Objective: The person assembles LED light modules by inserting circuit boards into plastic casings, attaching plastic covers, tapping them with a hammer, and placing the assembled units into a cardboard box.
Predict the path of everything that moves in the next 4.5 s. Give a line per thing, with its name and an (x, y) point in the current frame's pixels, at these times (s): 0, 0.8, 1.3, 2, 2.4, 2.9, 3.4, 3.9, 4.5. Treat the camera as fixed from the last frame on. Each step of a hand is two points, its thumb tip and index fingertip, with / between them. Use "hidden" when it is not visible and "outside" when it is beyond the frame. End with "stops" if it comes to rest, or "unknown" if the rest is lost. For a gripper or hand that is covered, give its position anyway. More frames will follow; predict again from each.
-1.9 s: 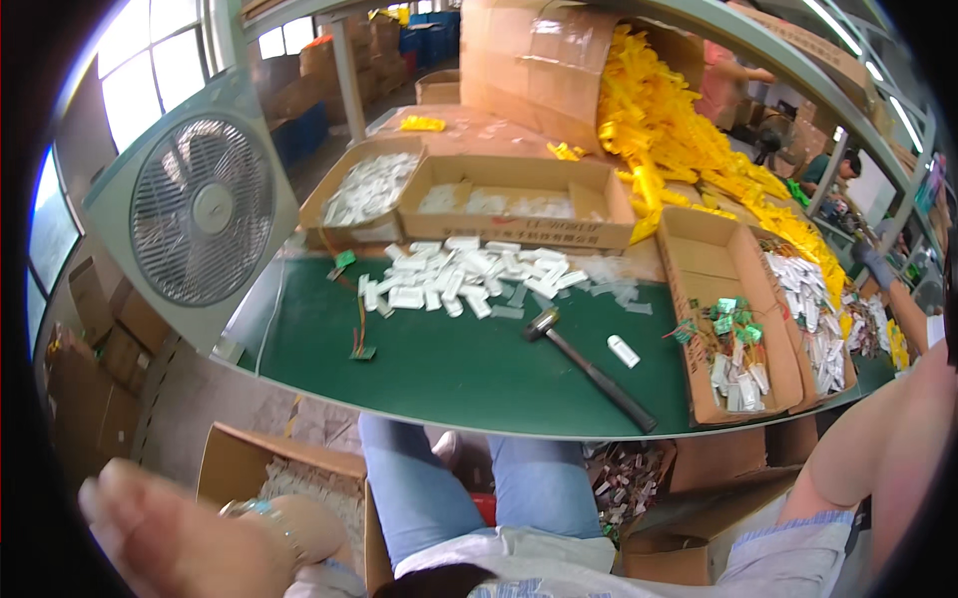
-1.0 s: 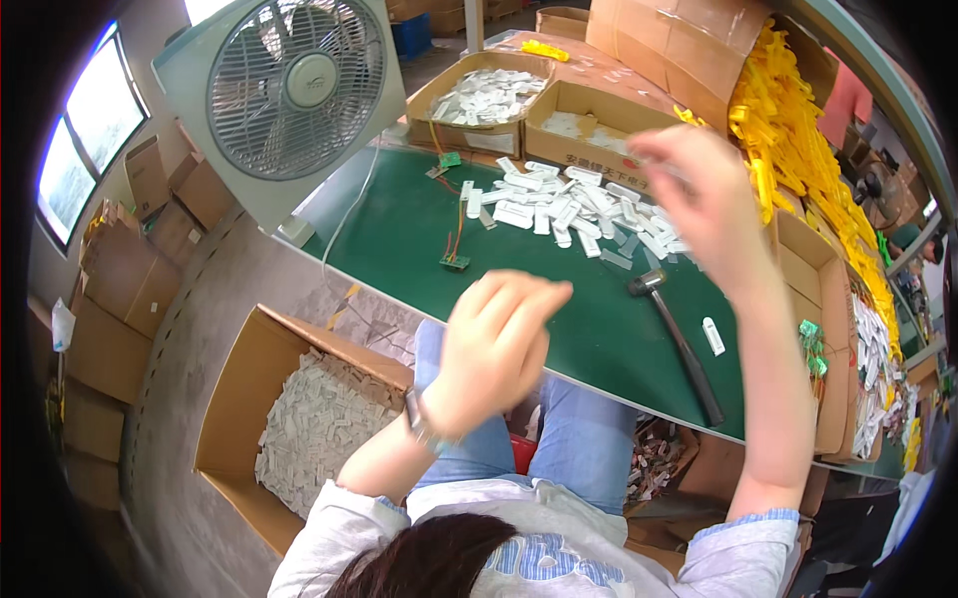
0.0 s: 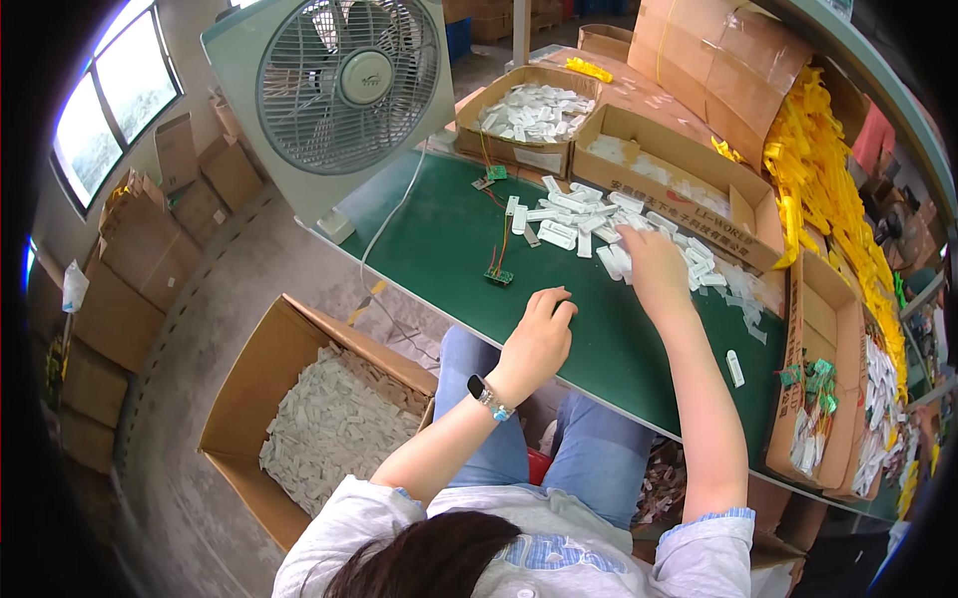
wired circuit board: (498, 269) (486, 267) (517, 281) (600, 319) (597, 317) (594, 321) (581, 338) (607, 317) (588, 320)
left hand: (559, 326)/(571, 313) (509, 204)/(489, 198) (463, 153)/(460, 154) (633, 367)/(636, 362) (627, 369)/(627, 361) (599, 378)/(608, 375) (606, 376)/(615, 361) (609, 379)/(627, 358) (618, 377)/(634, 364)
right hand: (625, 255)/(620, 237) (631, 382)/(641, 359) (640, 386)/(637, 357) (634, 391)/(648, 352) (632, 391)/(642, 370) (633, 393)/(630, 375) (636, 391)/(630, 375) (637, 389)/(631, 373) (737, 311)/(735, 296)

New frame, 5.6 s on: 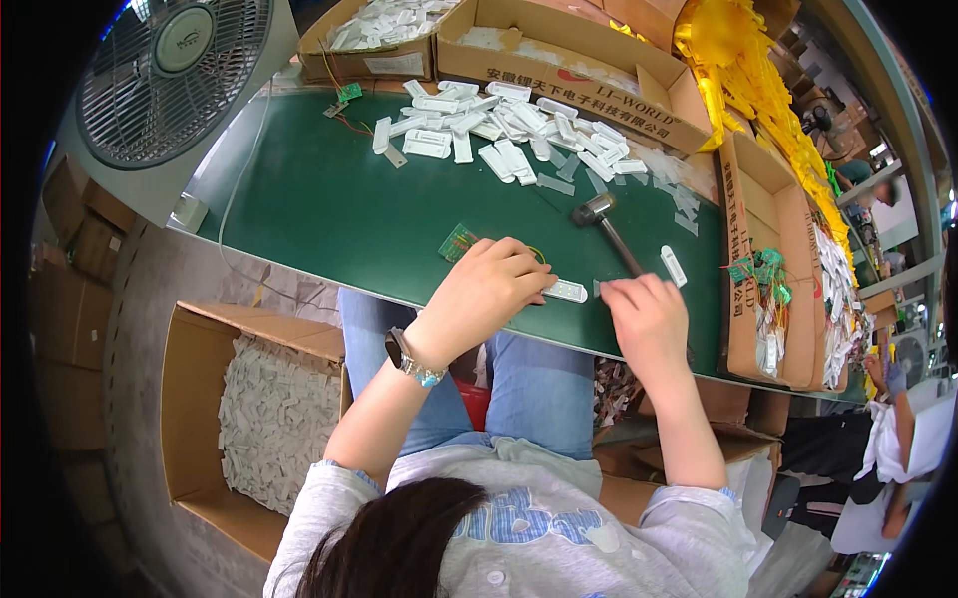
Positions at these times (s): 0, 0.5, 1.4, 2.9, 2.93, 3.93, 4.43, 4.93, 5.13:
black-handled hammer: (626, 254) (626, 254) (633, 267) (652, 281) (650, 281) (649, 289) stops
white plastic casing: hidden hidden hidden hidden hidden hidden (562, 184) (531, 298) (532, 296)
clear plastic cover: (602, 289) (555, 286) (565, 290) (563, 288) (562, 289) hidden hidden hidden hidden
left hand: (538, 301)/(549, 282) (537, 304)/(547, 262) (538, 304)/(541, 285) (537, 306)/(534, 259) (536, 306)/(533, 259) (456, 240)/(445, 208) (442, 211)/(440, 191) (378, 141)/(381, 122) (369, 138)/(368, 129)
right hand: (619, 303)/(607, 288) (585, 304)/(566, 283) (655, 330)/(672, 327) (682, 340)/(690, 316) (676, 335)/(685, 308) (659, 204)/(660, 194) (579, 199)/(580, 188) (529, 311)/(525, 281) (538, 308)/(531, 287)

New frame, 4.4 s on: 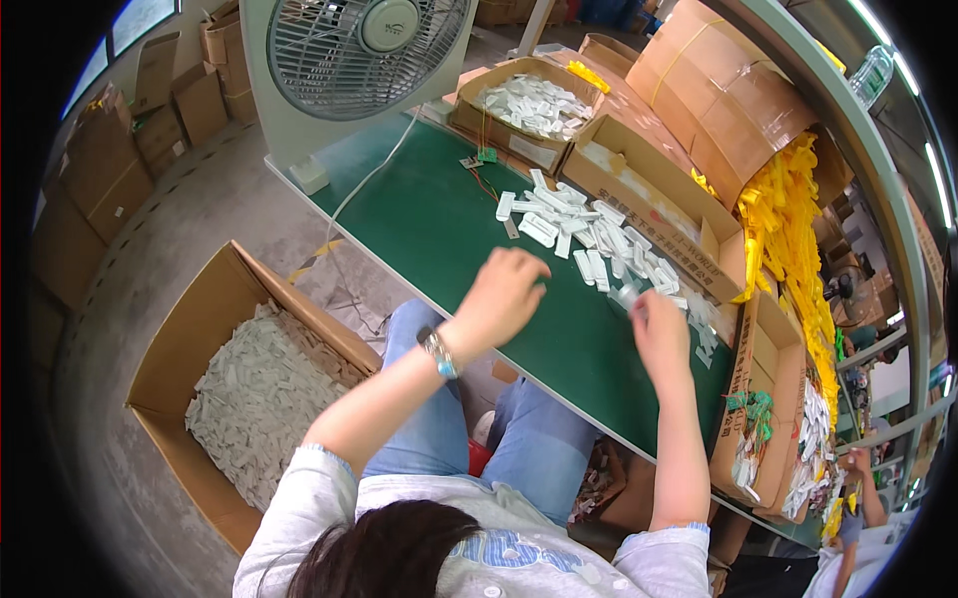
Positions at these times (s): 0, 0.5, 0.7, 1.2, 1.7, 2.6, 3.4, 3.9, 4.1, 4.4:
wired circuit board: (470, 164) hidden hidden hidden (522, 304) (527, 305) (522, 302) (522, 316) stops
white plastic casing: (626, 299) (577, 378) stops
white plastic casing: (504, 206) (504, 206) (504, 206) (544, 257) (538, 245) stops
left hand: (535, 285)/(540, 269) (490, 203)/(499, 189) (487, 198)/(488, 190) (524, 239)/(521, 247) (576, 350)/(565, 350) (553, 362)/(582, 354) (547, 368)/(567, 362) (542, 381)/(563, 376) stops
right hand: (634, 314)/(638, 306) (571, 388)/(577, 363) (578, 388)/(581, 369) (587, 394)/(595, 365) (584, 396)/(600, 363) (581, 397)/(614, 353) (581, 402)/(578, 380) stops

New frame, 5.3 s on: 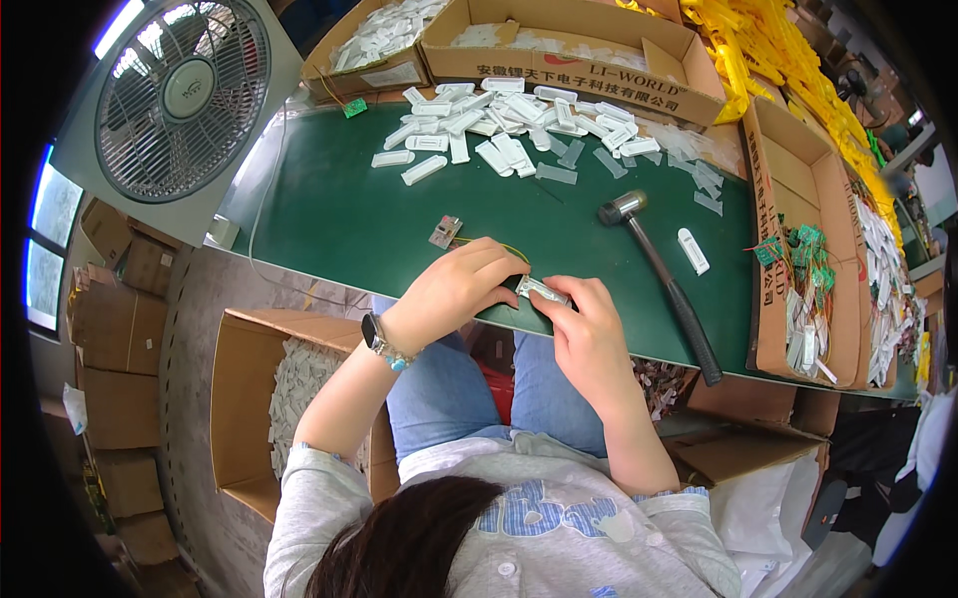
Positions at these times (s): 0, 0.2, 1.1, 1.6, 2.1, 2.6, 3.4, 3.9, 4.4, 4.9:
black-handled hammer: (662, 278) (662, 278) (662, 278) (662, 278) (662, 278) (662, 278) (664, 267) (680, 307) (621, 326) (651, 277)
clear plastic cover: hidden hidden hidden hidden (608, 270) (549, 289) stops
left hand: (515, 301)/(524, 269) (514, 303)/(527, 271) (517, 301)/(531, 283) (526, 304)/(538, 282) (528, 307)/(536, 281) (529, 303)/(538, 264) (531, 306)/(534, 282) (530, 304)/(532, 279) (531, 306)/(530, 269) (536, 312)/(529, 260)
right hand: (554, 319)/(537, 296) (554, 319)/(537, 296) (677, 215)/(668, 209) (698, 204)/(696, 189) (613, 314)/(609, 290) (577, 311)/(562, 288) (682, 309)/(704, 291) (680, 383)/(699, 361) (662, 385)/(675, 367) (663, 351)/(681, 326)

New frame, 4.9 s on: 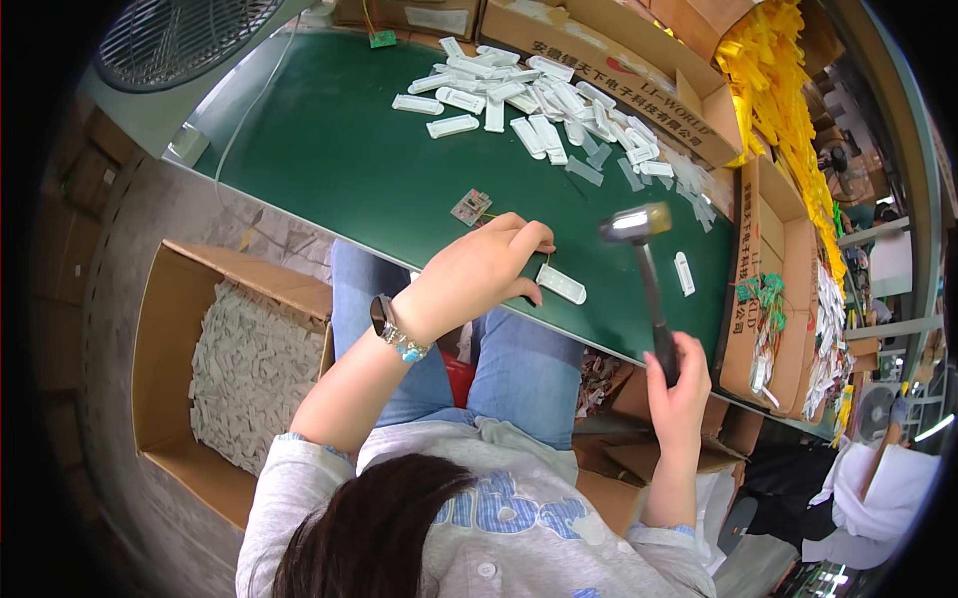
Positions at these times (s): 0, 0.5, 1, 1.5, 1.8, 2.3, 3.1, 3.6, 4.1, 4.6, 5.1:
wired circuit board: (473, 208) (511, 206) (769, 298) hidden hidden hidden hidden hidden hidden hidden hidden
wired circuit board: (382, 39) (382, 39) (382, 39) (353, 46) (375, 169) (377, 142) (439, 191) (434, 190) (432, 192) (433, 192) (441, 204)
white plastic casing: (561, 284) (560, 238) hidden hidden hidden hidden hidden hidden hidden hidden hidden
white plastic casing: hidden hidden hidden hidden (495, 117) (528, 190) (552, 262) (547, 259) stops
clear plastic cover: (561, 284) (560, 238) hidden hidden hidden hidden hidden hidden hidden hidden hidden
left hand: (537, 299)/(543, 247) (481, 227)/(497, 200) (369, 80)/(370, 59) (370, 17)/(368, 19) (400, 136)/(384, 145) (376, 159)/(354, 133) (510, 252)/(532, 246) (504, 258)/(529, 245) (500, 264)/(521, 248) (505, 262)/(516, 252) (500, 289)/(514, 277)
right hand: (644, 354)/(664, 335) (569, 259)/(568, 237) (745, 328)/(754, 309) (611, 186)/(599, 169) (508, 106)/(501, 99) (527, 195)/(528, 178) (561, 278)/(575, 248) (558, 282)/(555, 260) (558, 288)/(548, 265) stops

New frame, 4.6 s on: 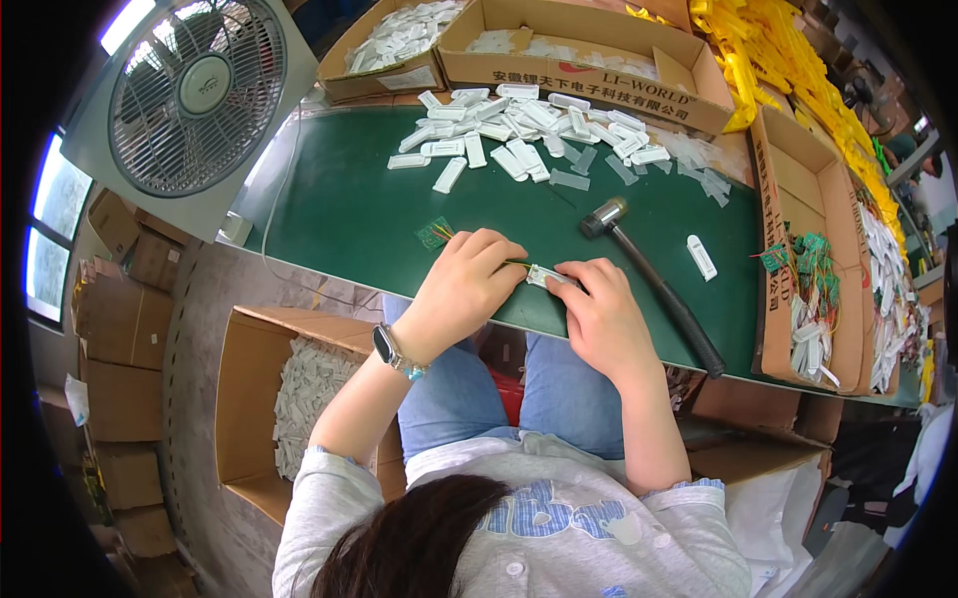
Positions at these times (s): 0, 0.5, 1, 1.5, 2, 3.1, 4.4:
wired circuit board: (436, 233) (447, 242) (448, 239) (460, 234) stops
clear plastic cover: hidden hidden hidden hidden hidden (614, 252) (637, 267)
left hand: (510, 284)/(517, 272) (511, 310)/(521, 296) (523, 288)/(534, 263) (525, 288)/(545, 260) (535, 292)/(551, 262) (541, 298)/(555, 262) (539, 303)/(544, 253)
right hand: (571, 304)/(551, 281) (568, 304)/(552, 282) (569, 305)/(550, 282) (569, 306)/(550, 281) (578, 299)/(557, 281) (618, 278)/(618, 261) (635, 287)/(638, 272)

